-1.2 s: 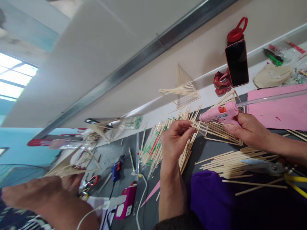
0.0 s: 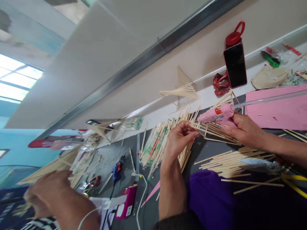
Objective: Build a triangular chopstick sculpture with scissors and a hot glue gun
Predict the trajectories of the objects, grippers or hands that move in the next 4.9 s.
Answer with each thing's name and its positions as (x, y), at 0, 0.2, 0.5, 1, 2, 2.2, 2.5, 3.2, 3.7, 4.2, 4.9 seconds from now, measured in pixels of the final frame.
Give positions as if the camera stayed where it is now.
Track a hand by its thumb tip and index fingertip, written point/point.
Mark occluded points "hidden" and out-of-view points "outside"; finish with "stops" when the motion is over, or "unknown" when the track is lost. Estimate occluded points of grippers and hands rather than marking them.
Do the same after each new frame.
pink hot glue gun: (219, 114) (223, 114) (225, 110) (287, 71) (304, 95) (302, 95) (301, 93) (297, 97) stops
triangular chopstick sculpture: (218, 127) (221, 126) (221, 126) (221, 126) (225, 126) (224, 124) (223, 124) (218, 126) (200, 116) (209, 111) (217, 118)
left hand: (199, 133)/(192, 130) (194, 133)/(188, 133) (184, 127)/(180, 130) (190, 129)/(188, 136) (208, 136)/(209, 133) (208, 133)/(208, 133) (207, 132)/(207, 133) (205, 137)/(206, 137) (214, 128)/(214, 126) (239, 125)/(239, 122) (235, 140)/(238, 138)
right hand: (221, 126)/(223, 126) (225, 125)/(231, 127) (226, 123)/(233, 125) (272, 97)/(274, 105) (295, 104)/(298, 110) (293, 105)/(296, 111) (293, 106)/(293, 109) (285, 107)/(288, 108) stops

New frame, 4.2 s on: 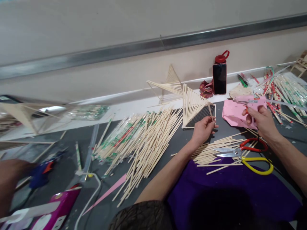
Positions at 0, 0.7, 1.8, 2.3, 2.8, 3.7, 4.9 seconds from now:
pink hot glue gun: (251, 102) (251, 103) (250, 103) (252, 101) (271, 114) (265, 123) (257, 113)
triangular chopstick sculpture: (195, 106) (200, 111) (198, 114) (204, 114) (204, 114) (203, 113) (204, 111)
left hand: (216, 122)/(216, 121) (212, 132)/(214, 132) (199, 122)/(199, 118) (202, 126)/(201, 122) (201, 125)/(200, 120) (202, 126)/(202, 122) (193, 106)/(194, 109)
right hand: (247, 108)/(246, 112) (246, 108)/(247, 112) (245, 108)/(247, 109) (247, 107)/(249, 109) (261, 127)/(259, 130) (258, 133)/(255, 129) (255, 122)/(260, 130)

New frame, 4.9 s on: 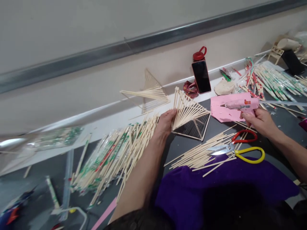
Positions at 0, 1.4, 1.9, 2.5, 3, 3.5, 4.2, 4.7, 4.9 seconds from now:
pink hot glue gun: (242, 105) hidden hidden (239, 118) (238, 119) (237, 119) (228, 117) (223, 115) (223, 116)
triangular chopstick sculpture: (189, 113) (192, 113) (194, 113) (195, 111) (196, 109) (199, 107) (197, 107) (194, 107) (194, 107)
left hand: (178, 110)/(180, 112) (186, 103)/(187, 108) (173, 136)/(171, 131) (200, 131)/(184, 126) (198, 128)/(191, 124) (199, 124)/(193, 121) (197, 123)/(194, 125) (199, 126)/(196, 125) (201, 127)/(196, 125)

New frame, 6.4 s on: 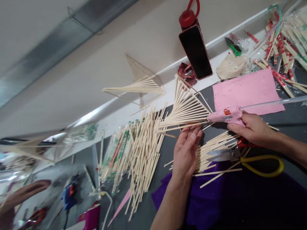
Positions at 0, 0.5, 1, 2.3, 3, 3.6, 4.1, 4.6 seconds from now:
pink hot glue gun: (227, 115) (229, 112) (232, 111) (226, 116) stops
left hand: (196, 132)/(192, 125) (195, 130)/(193, 127) (196, 129)/(193, 127) (191, 126)/(192, 125) stops
right hand: (229, 125)/(234, 128) (230, 122)/(234, 124) (233, 120)/(236, 123) (227, 126)/(223, 122) (227, 126)/(226, 126) (228, 126)/(226, 126) (229, 124)/(231, 127) (228, 125)/(223, 122)

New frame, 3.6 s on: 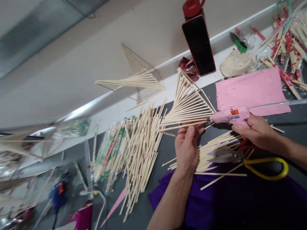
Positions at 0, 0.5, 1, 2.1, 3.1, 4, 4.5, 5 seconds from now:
pink hot glue gun: (232, 116) (233, 115) (232, 116) (236, 113) stops
right hand: (232, 126)/(230, 126) (234, 124)/(235, 127) (233, 126)/(227, 121) (238, 122)/(242, 128) (240, 122)/(242, 128) (240, 122)/(245, 128) (241, 122)/(251, 129) (241, 121)/(249, 129)

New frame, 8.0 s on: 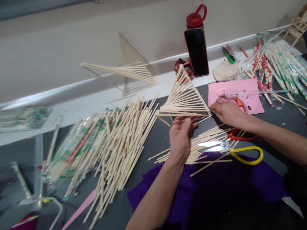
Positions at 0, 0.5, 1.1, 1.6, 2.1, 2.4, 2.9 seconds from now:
right hand: (214, 110)/(212, 112) (210, 111)/(209, 113) stops

